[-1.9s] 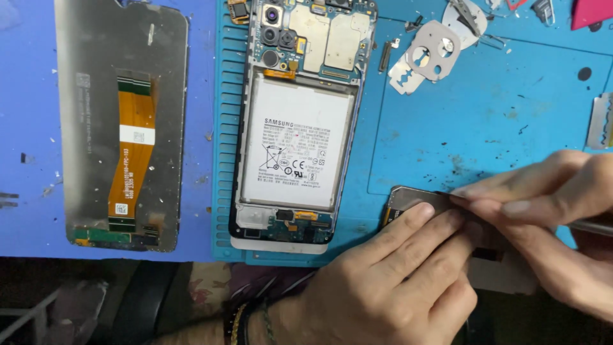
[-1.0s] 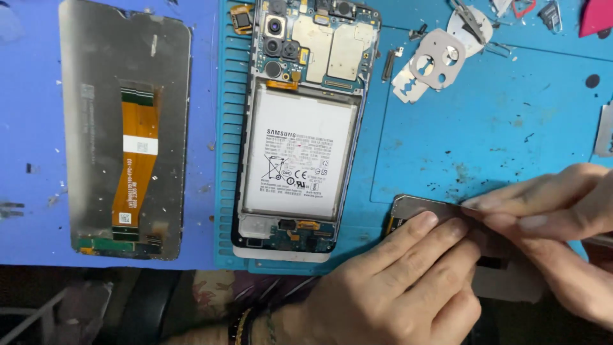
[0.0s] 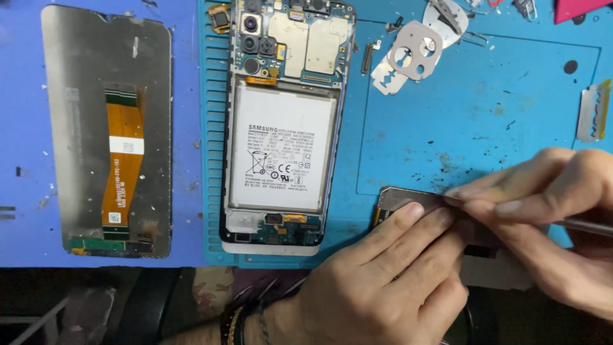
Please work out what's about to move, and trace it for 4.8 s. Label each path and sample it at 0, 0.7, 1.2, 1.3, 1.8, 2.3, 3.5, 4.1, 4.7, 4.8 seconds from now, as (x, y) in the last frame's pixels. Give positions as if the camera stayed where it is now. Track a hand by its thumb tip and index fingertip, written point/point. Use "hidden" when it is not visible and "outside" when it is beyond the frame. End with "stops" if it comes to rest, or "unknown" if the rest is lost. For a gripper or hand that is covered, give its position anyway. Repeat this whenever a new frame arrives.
metal craft knife: (541, 218) (528, 223) (542, 220) (531, 223) (533, 217) (536, 211) (556, 215) (527, 227) (537, 210) (549, 215)
left hand: (455, 270)/(447, 268) (454, 277)/(444, 269) (459, 274)/(450, 272) (457, 279)/(446, 273) (457, 282)/(444, 269) (454, 275)/(446, 270) (457, 277)/(446, 274) (461, 289)/(451, 271) (454, 281)/(442, 272) (454, 278)/(444, 272)
right hand: (489, 223)/(510, 209) (476, 229)/(502, 219) (479, 219)/(510, 213) (465, 222)/(500, 219) (481, 220)/(506, 210) (480, 217)/(507, 208) (478, 211)/(519, 209) (471, 230)/(501, 226) (466, 220)/(501, 216) (477, 218)/(508, 211)

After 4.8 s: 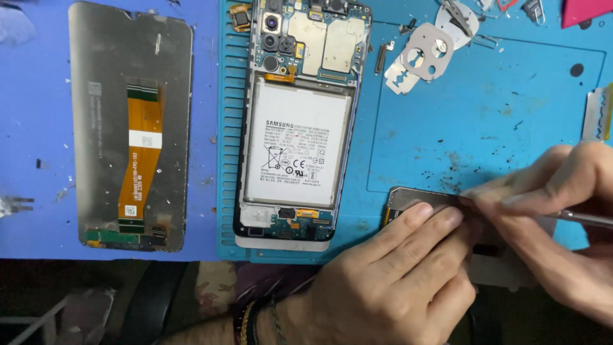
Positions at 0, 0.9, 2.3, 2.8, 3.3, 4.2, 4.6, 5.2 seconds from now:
gray-backed phone display panel: (466, 239) (471, 244) (459, 243) (455, 243) (454, 243) (460, 244) (456, 245) (475, 256)
metal craft knife: (556, 213) (539, 231) (528, 200) (508, 205) (497, 206) (519, 203) (498, 205) (606, 219)
left hand: (462, 271)/(451, 267) (468, 271)/(462, 268) (454, 272)/(446, 267) (450, 268)/(441, 267) (450, 273)/(442, 265) (454, 275)/(444, 271) (455, 273)/(443, 270) (498, 261)/(505, 256)
right hand: (484, 216)/(514, 209) (488, 225)/(511, 217) (468, 205)/(493, 201) (455, 208)/(487, 204) (452, 211)/(477, 207) (461, 209)/(489, 206) (452, 213)/(479, 214) (580, 203)/(563, 200)

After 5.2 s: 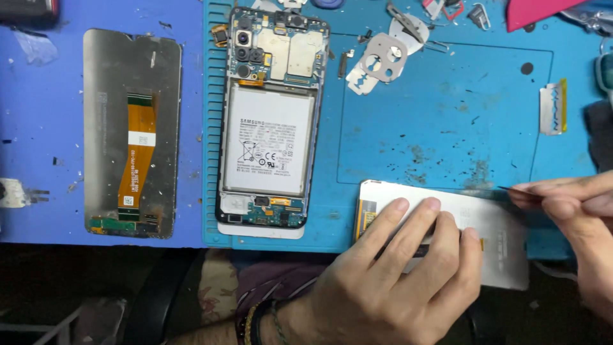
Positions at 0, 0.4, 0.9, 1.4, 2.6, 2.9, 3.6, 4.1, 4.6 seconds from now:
gray-backed phone display panel: (443, 234) (460, 247) (454, 246) (445, 244) (442, 237) (442, 238) (445, 239) (441, 240) (439, 243)
metal craft knife: (586, 208) (593, 223) (558, 235) (548, 232) (526, 213) (527, 217) (542, 228) (549, 242) (531, 217)
left hand: (464, 237)/(467, 231) (479, 266)/(492, 279) (464, 244)/(465, 247) (458, 243)/(455, 248) (458, 245)/(449, 253) (457, 245)/(447, 252) (457, 244)/(448, 251) (456, 243)/(452, 248) (452, 245)/(451, 246)
right hand: (560, 193)/(546, 193) (555, 218)/(589, 205) (481, 215)/(519, 220) (474, 217)/(508, 212) (472, 207)/(501, 208) (468, 211)/(498, 210) (475, 213)/(509, 214) (488, 226)/(523, 230) (472, 218)/(496, 214)

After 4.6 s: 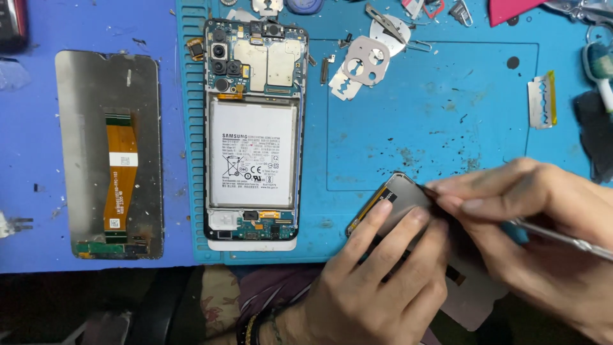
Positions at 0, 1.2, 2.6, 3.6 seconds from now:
gray-backed phone display panel: (427, 253) (411, 268) stops
metal craft knife: (519, 223) (527, 216) (513, 241) (518, 245)
left hand: (440, 255)/(439, 256) (431, 258)/(439, 265) (433, 270)/(426, 272) (434, 276)/(431, 269)
right hand: (460, 225)/(483, 221) (481, 208)/(514, 212) (463, 216)/(491, 225) (478, 218)/(480, 221)

